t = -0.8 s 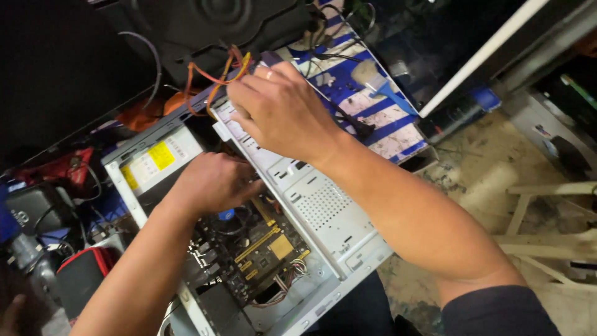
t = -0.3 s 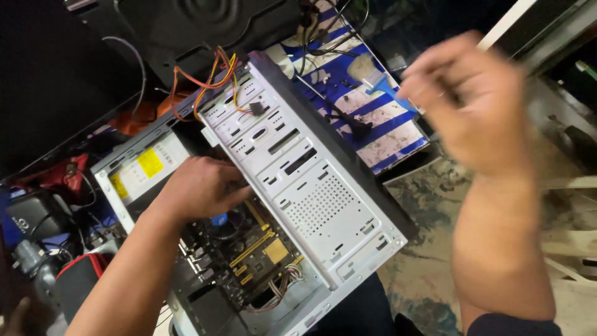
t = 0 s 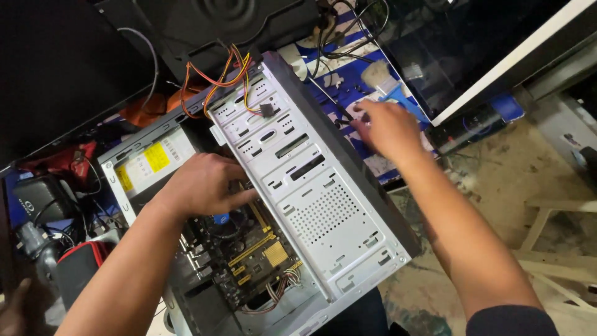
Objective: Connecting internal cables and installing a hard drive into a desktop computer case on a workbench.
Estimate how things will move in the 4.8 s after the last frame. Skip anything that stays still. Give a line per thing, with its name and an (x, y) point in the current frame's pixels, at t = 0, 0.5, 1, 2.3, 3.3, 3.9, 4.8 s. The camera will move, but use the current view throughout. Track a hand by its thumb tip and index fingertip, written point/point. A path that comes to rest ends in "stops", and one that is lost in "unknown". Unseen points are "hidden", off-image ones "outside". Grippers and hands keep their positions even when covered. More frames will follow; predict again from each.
black-handled screwdriver: (338, 105) (351, 96) (385, 90) (355, 78) (394, 60) (380, 65) (330, 87)
short black coiled cable: (368, 140) (368, 140) (368, 140) (334, 111) (372, 70) (363, 81) (373, 88)
left hand: (258, 193)/(242, 188) (260, 198)/(241, 191) (259, 199)/(236, 196) (262, 204)/(230, 194) (252, 206)/(223, 199) (252, 208)/(223, 198) (253, 205)/(231, 195)
right hand: (357, 126)/(354, 115) (356, 111)/(353, 98) (379, 114)/(382, 102) (352, 100)/(353, 100) (385, 86)/(387, 86) (375, 92)/(376, 90) (335, 107)/(340, 98)

